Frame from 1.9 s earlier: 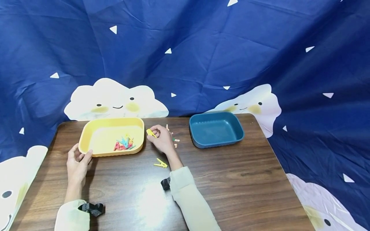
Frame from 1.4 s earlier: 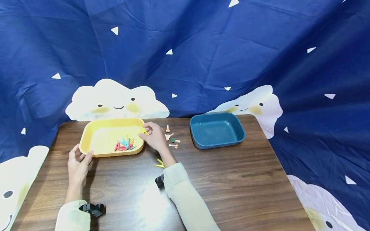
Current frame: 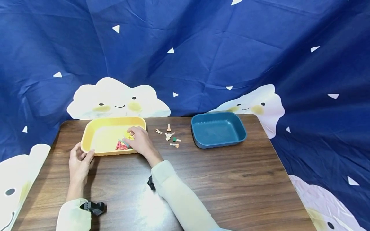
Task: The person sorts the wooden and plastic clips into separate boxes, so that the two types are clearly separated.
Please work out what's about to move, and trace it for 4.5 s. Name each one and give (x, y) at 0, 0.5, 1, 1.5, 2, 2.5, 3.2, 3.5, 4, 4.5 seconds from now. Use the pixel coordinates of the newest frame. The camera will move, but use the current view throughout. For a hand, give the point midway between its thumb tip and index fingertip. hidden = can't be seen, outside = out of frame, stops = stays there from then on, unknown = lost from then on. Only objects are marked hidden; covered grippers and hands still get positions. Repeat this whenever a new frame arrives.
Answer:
yellow plastic clothespin: (161, 163) (161, 163) (161, 163) (161, 163) (161, 163) (161, 163) (161, 163) (161, 161) (162, 159) (162, 156)
right hand: (130, 135) (128, 137) (129, 136) (139, 133) (147, 136) (153, 142) (157, 158) (160, 161) (161, 160) (161, 155)

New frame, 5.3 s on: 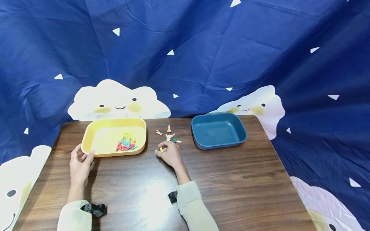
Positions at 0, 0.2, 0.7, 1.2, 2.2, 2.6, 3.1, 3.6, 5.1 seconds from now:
yellow plastic clothespin: (162, 150) (161, 148) (157, 142) (152, 138) (141, 135) (138, 134) (132, 135) (129, 136) hidden
right hand: (161, 148) (160, 146) (156, 141) (151, 136) (140, 134) (138, 134) (134, 135) (131, 137) (146, 128)

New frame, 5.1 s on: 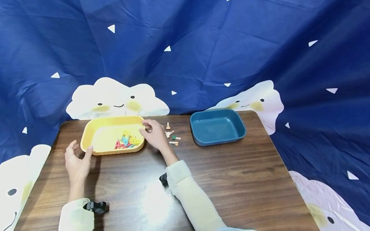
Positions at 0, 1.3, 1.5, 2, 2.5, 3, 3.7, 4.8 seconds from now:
left hand: (87, 144) (98, 139) (102, 138) (109, 137) (123, 136) (138, 138) (157, 139) (175, 142)
right hand: (145, 126) (183, 125) (190, 124) (208, 122) (223, 121) (233, 123) (244, 126) (247, 129)

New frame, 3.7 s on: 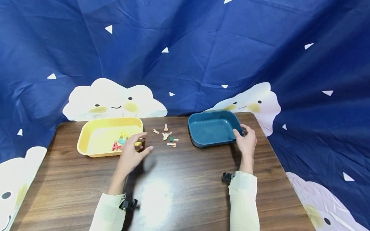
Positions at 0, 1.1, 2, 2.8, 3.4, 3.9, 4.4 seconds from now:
wooden clip with orange decoration: (172, 144) (172, 144) (172, 144) (171, 144) (173, 141) (173, 139) (176, 136)
left hand: (155, 140) (173, 143) (177, 144) (177, 144) (178, 140) (178, 139) (182, 135)

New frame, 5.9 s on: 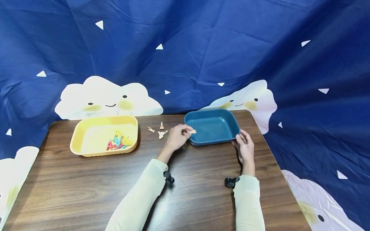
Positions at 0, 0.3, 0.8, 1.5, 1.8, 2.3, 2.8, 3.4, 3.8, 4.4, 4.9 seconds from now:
wooden clip with orange decoration: (192, 132) (197, 135) (196, 138) stops
left hand: (197, 133) (201, 134) (201, 134) (197, 134) (192, 132) (179, 131) (177, 137) (177, 142) (177, 141) (176, 139) (177, 138)

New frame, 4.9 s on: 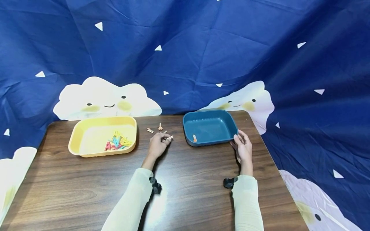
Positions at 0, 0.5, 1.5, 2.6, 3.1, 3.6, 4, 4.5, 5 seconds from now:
wooden clip with green decoration: (169, 138) (170, 134) (179, 129) (188, 132) (191, 134) (194, 136) (197, 130) stops
left hand: (175, 138) (176, 135) (185, 130) (194, 132) (197, 134) (200, 137) (200, 137) (198, 135) (192, 133)

